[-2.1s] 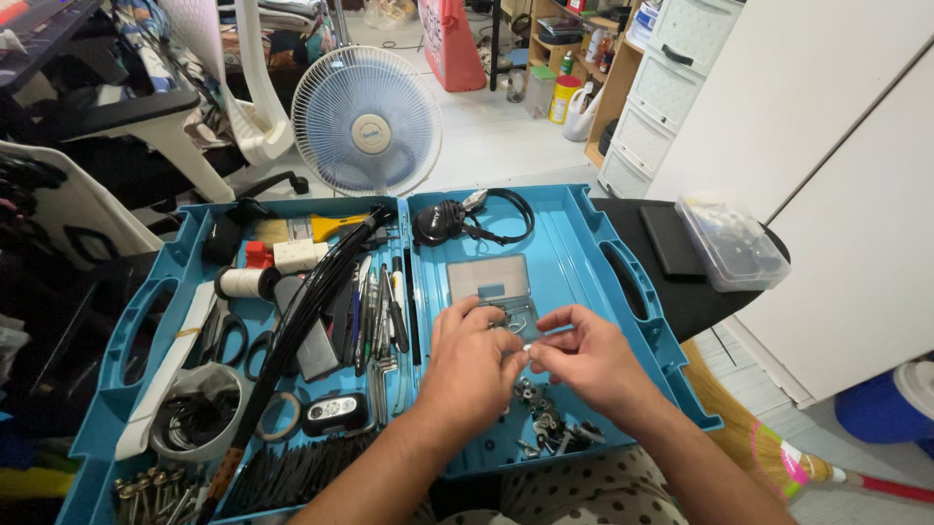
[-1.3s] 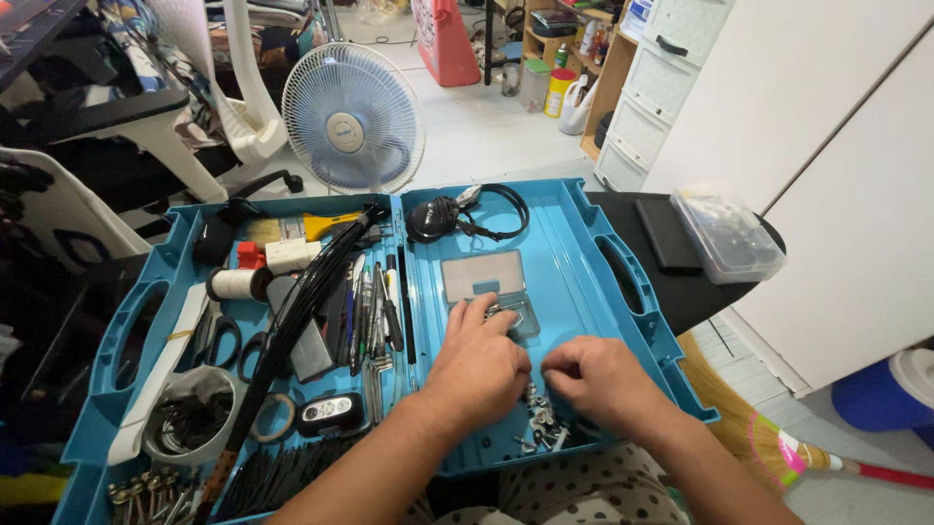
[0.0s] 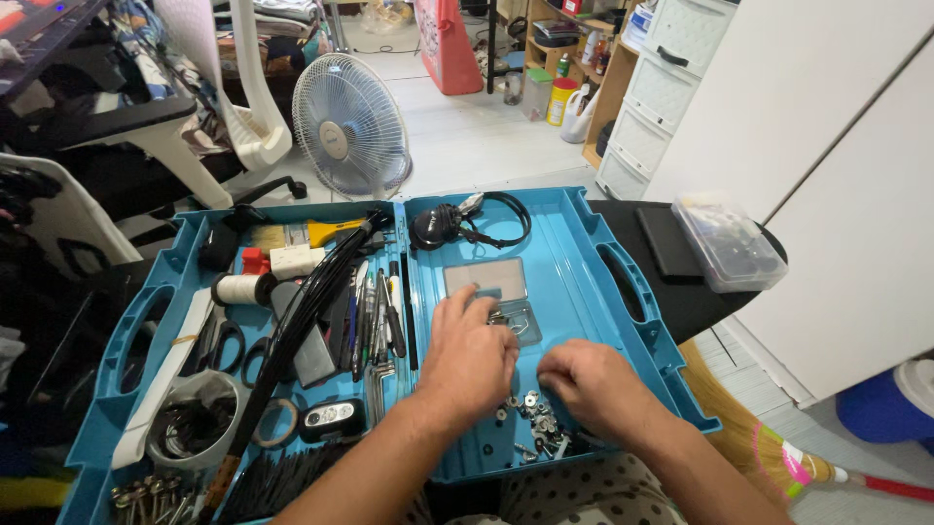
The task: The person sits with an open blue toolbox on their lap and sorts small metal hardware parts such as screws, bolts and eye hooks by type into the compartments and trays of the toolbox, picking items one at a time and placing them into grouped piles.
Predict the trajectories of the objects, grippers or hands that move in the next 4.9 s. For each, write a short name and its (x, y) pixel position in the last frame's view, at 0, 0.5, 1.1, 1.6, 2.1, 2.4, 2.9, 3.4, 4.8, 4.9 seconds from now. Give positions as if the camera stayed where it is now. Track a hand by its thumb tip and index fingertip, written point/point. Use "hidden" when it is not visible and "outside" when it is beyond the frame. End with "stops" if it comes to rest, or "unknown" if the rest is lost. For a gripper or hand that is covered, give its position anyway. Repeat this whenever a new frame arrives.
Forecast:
left hand: (508, 357)/(510, 355) (516, 338)/(514, 332) (508, 369)/(509, 367) (520, 382)/(523, 371) (489, 335)/(492, 332) (482, 385)/(493, 381) (481, 407)/(492, 403) (514, 371)/(508, 370) (484, 410)/(486, 399) (486, 412)/(486, 404)
right hand: (544, 380)/(542, 374) (541, 341)/(544, 325) (544, 408)/(535, 395) (535, 380)/(537, 382) (525, 409)/(525, 395) (510, 415)/(511, 395) (519, 399)/(521, 395) (526, 376)/(524, 374) (524, 314)/(530, 312) (520, 308)/(525, 304)

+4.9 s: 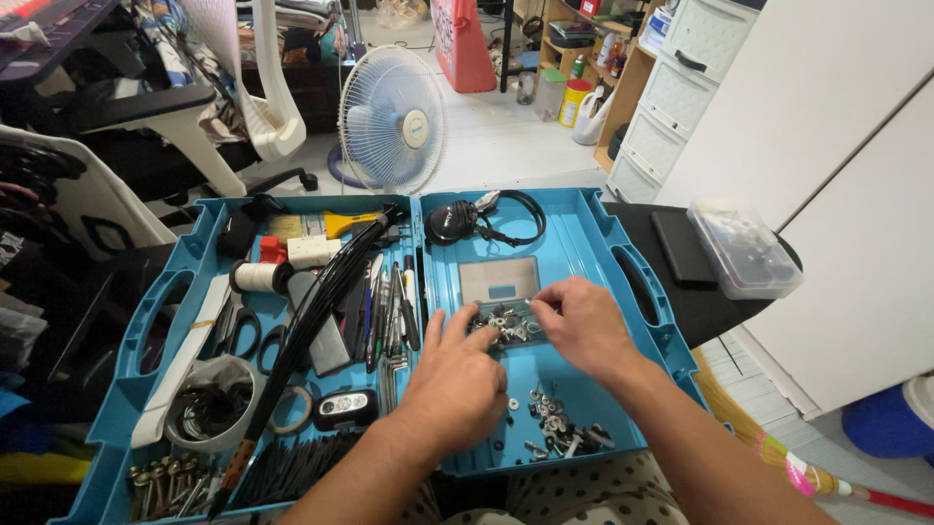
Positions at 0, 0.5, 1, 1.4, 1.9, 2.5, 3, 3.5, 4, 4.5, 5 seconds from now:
left hand: (498, 406)/(499, 398) (507, 339)/(497, 335) (475, 381)/(478, 376) (483, 409)/(478, 396) (499, 355)/(494, 358) (492, 411)/(492, 396) (489, 417)/(491, 400) (503, 330)/(501, 325) (520, 344)/(525, 340) (505, 314)/(505, 314) (503, 351)/(502, 351)
right hand: (534, 305)/(539, 301) (512, 403)/(509, 385) (530, 347)/(532, 345) (527, 340)/(532, 329) (521, 411)/(519, 402) (520, 412)/(523, 400) (517, 413)/(524, 405) (521, 415)/(524, 406) (535, 351)/(552, 321) (529, 386)/(523, 367) (516, 422)/(515, 417)

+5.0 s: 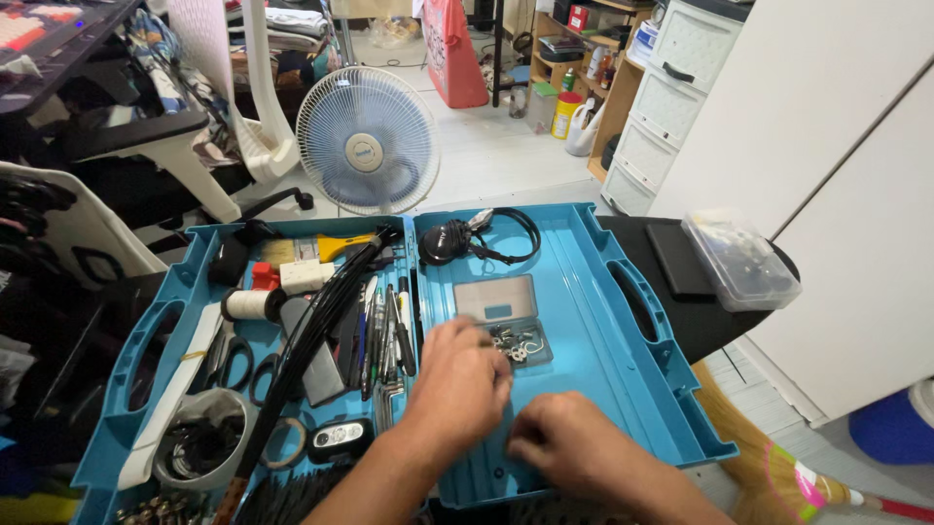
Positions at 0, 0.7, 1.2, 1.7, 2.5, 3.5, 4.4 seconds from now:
left hand: (503, 378)/(502, 378) (514, 352)/(513, 349) (523, 385)/(521, 379) (532, 387)/(524, 385) (527, 374)/(522, 374) (531, 379)/(526, 377) (532, 385)/(527, 377)
right hand: (518, 451)/(517, 445) (529, 436)/(531, 431) (532, 436)/(531, 425) (548, 368)/(540, 362) (538, 433)/(542, 428) (548, 371)/(541, 395) (533, 386)/(531, 398)

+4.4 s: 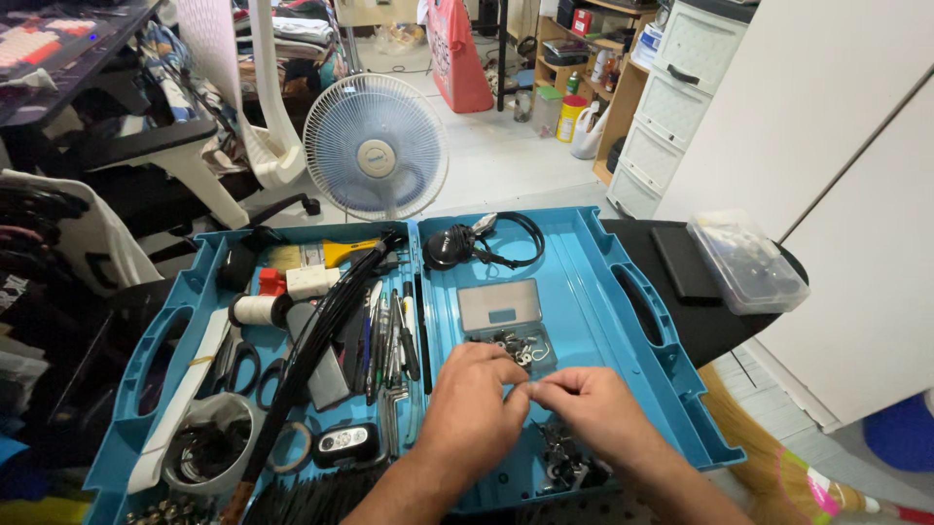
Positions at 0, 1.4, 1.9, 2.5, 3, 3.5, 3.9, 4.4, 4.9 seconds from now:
left hand: (528, 389)/(523, 381) (539, 407)/(528, 396) (510, 351)/(505, 343) (517, 411)/(519, 411) (537, 393)/(532, 393) (509, 344)/(504, 342) (517, 396)/(515, 392) (521, 416)/(519, 416) (531, 419)/(527, 415)
right hand: (530, 389)/(528, 401) (543, 391)/(542, 373) (549, 479)/(544, 461) (539, 443)/(542, 438) (549, 380)/(543, 393) (548, 480)/(540, 458) (546, 463)/(546, 462) (546, 465)/(541, 449) (539, 417)/(537, 424)

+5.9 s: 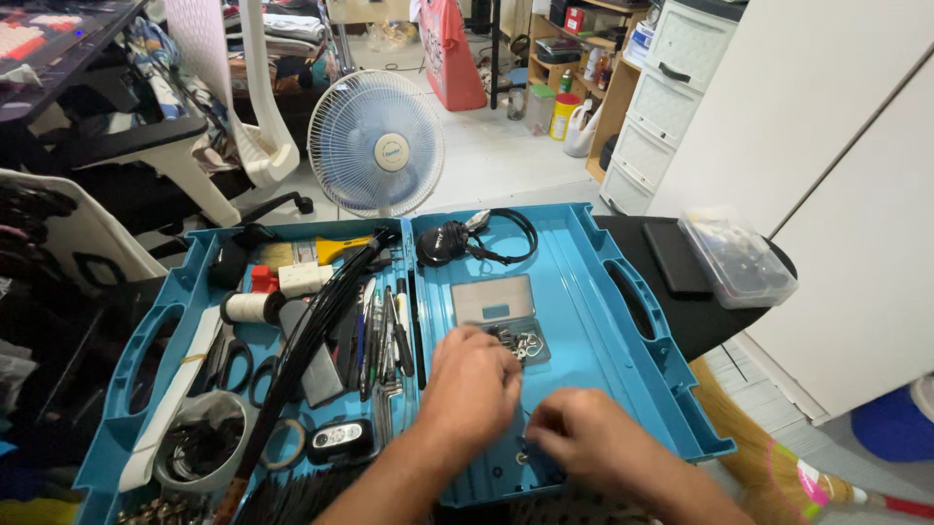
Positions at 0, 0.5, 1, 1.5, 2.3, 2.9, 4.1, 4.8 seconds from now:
left hand: (515, 376)/(513, 375) (518, 389)/(512, 390) (503, 350)/(505, 346) (506, 409)/(504, 409) (531, 398)/(528, 391) (504, 345)/(505, 341) (511, 365)/(509, 358) (510, 359)/(507, 355)
right hand: (534, 437)/(536, 431) (537, 389)/(532, 391) (539, 475)/(534, 465) (525, 477)/(506, 449) (542, 386)/(532, 380) (596, 415)/(602, 401) (541, 424)/(541, 415) (531, 413)/(536, 400)

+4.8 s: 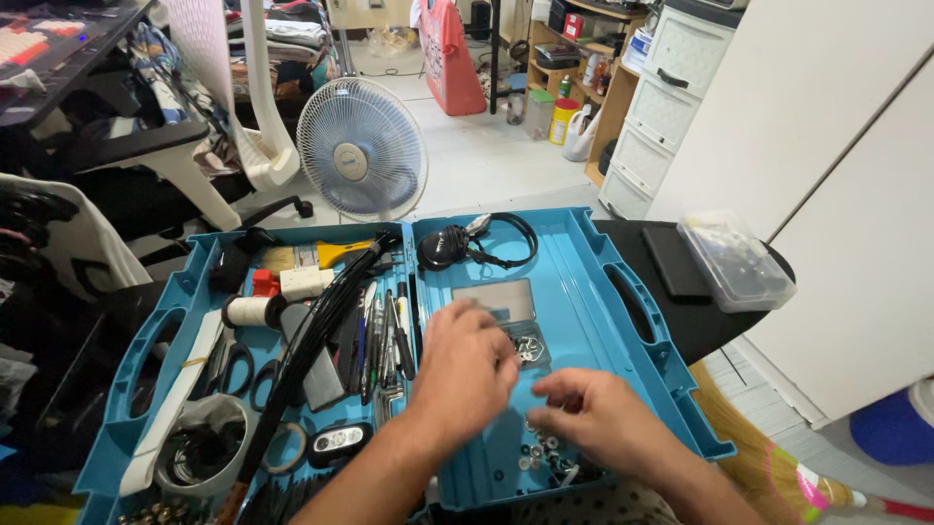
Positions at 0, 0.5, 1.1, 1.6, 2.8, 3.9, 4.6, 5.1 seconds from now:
left hand: (511, 362)/(508, 358) (508, 363)/(508, 363) (511, 430)/(512, 423) (517, 433)/(519, 431) (507, 341)/(505, 340) (511, 420)/(513, 421) (525, 395)/(525, 387) (500, 351)/(502, 347)
right hand: (533, 416)/(537, 403) (533, 448)/(523, 426) (546, 442)/(530, 422) (547, 454)/(534, 434) (529, 473)/(520, 440) (531, 451)/(533, 443) (547, 393)/(548, 364) (537, 467)/(519, 445)

